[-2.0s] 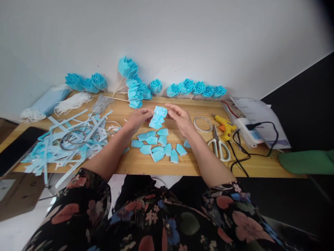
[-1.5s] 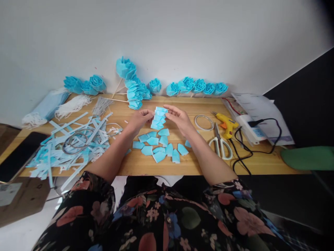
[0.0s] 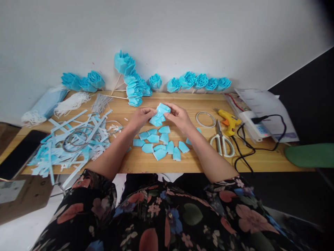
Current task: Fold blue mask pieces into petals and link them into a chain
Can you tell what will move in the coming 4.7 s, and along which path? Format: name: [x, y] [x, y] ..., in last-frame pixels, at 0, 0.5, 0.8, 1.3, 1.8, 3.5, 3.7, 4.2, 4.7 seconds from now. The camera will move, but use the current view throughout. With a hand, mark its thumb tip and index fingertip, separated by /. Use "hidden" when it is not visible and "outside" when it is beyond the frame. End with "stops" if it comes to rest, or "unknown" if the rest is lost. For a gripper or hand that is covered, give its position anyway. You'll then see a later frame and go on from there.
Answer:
left hand: [159, 111]/[157, 116] [159, 114]/[155, 119] [159, 112]/[155, 117] [161, 115]/[155, 119] [161, 116]/[156, 119] [154, 107]/[151, 112] [154, 108]/[151, 114] [159, 112]/[154, 118] [157, 110]/[156, 117]

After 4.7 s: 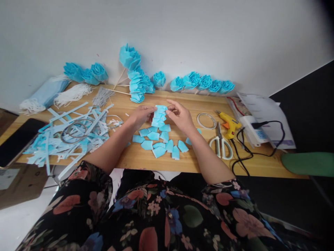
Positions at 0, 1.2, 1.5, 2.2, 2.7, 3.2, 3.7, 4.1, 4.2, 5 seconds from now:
chain of folded blue petals: [159, 116] [159, 115] [161, 115] [162, 116] [161, 116] [161, 116] [163, 115] [162, 115] [162, 115] [166, 110]
left hand: [160, 107]/[158, 114] [158, 107]/[157, 113] [159, 108]/[155, 116] [161, 109]/[156, 118] [162, 108]/[155, 117] [162, 108]/[156, 116] [164, 110]/[157, 117] [162, 111]/[157, 117] [162, 111]/[158, 117] [164, 115]/[163, 112]
right hand: [166, 112]/[165, 101] [167, 112]/[162, 113] [168, 108]/[167, 103] [165, 112]/[164, 111] [165, 111]/[162, 108] [165, 114]/[162, 108] [167, 112]/[164, 105] [167, 112]/[163, 106] [167, 112]/[163, 106] [167, 112]/[164, 102]

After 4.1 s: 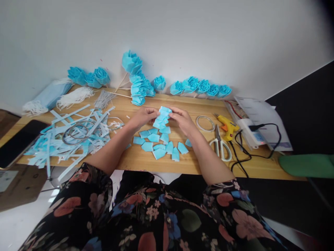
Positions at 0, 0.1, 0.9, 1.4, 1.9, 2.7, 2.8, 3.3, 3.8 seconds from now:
chain of folded blue petals: [162, 117] [162, 117] [166, 113] [166, 113] [165, 113] [163, 117] [163, 117] [160, 113] [155, 115]
left hand: [162, 114]/[158, 119] [162, 114]/[158, 119] [164, 117]/[163, 115] [161, 115]/[162, 116] [161, 115]/[162, 116] [162, 114]/[160, 115] [162, 115]/[159, 115] [158, 111]/[155, 114] [150, 110]/[149, 116]
right hand: [167, 114]/[163, 109] [167, 114]/[163, 109] [167, 115]/[164, 105] [167, 115]/[164, 106] [165, 115]/[162, 106] [166, 118]/[163, 105] [166, 118]/[162, 105] [175, 106]/[172, 100] [180, 102]/[179, 97]

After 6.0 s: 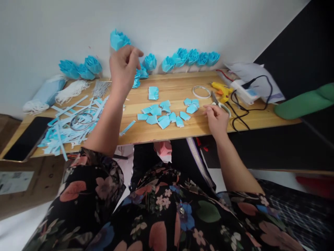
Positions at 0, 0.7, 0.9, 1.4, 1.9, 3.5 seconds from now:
narrow blue mask strip: [128, 128] [113, 119] [115, 123] [119, 133] stops
left hand: [132, 49]/[141, 58] [112, 123]/[112, 125] [107, 108]/[112, 102] [107, 109]/[110, 109] [128, 111]/[130, 111] unknown
right hand: [208, 108]/[203, 107] [205, 111]/[201, 110] [206, 111]/[202, 109] [206, 111]/[203, 109] [207, 111]/[203, 110] [199, 108]/[195, 106]

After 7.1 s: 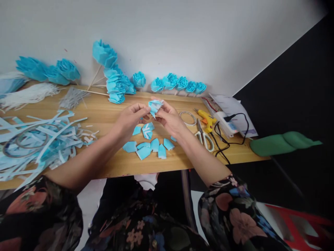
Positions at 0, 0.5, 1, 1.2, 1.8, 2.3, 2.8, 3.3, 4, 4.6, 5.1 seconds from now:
blue and white mask petal piece: [155, 107] [155, 140] [155, 140] [156, 142] [152, 125] [148, 117] [147, 118] [147, 119] [150, 114] stops
left hand: [152, 108]/[148, 113] [145, 111]/[143, 112] [145, 114]/[146, 112] [146, 115]/[147, 113] [151, 109]/[153, 123] [150, 113]/[149, 114] [150, 114]/[148, 111] [151, 116]/[149, 111] [149, 108]/[149, 117] [152, 114]/[146, 123] [151, 115]/[145, 122]
right hand: [153, 110]/[151, 98] [155, 110]/[151, 103] [158, 131]/[153, 129] [156, 138]/[149, 138] [155, 119]/[149, 120] [158, 109]/[152, 106] [150, 117]/[147, 109] [149, 120]/[146, 109] [153, 114]/[151, 104] [152, 114]/[149, 106] [151, 116]/[148, 107]

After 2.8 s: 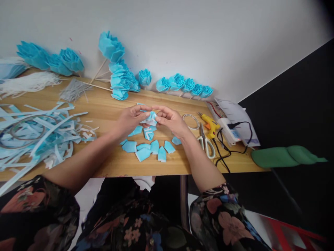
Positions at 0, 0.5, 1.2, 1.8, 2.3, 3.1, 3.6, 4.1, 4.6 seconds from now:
left hand: [153, 115]/[152, 111] [155, 116]/[152, 111] [153, 109]/[152, 118] [155, 115]/[149, 123] [154, 116]/[148, 122] [155, 119]/[149, 121] [153, 119]/[150, 120] [154, 118]/[147, 121] [154, 117]/[149, 120]
right hand: [154, 118]/[150, 108] [152, 120]/[149, 108] [157, 114]/[155, 103] [156, 115]/[153, 105] [154, 116]/[151, 107] stops

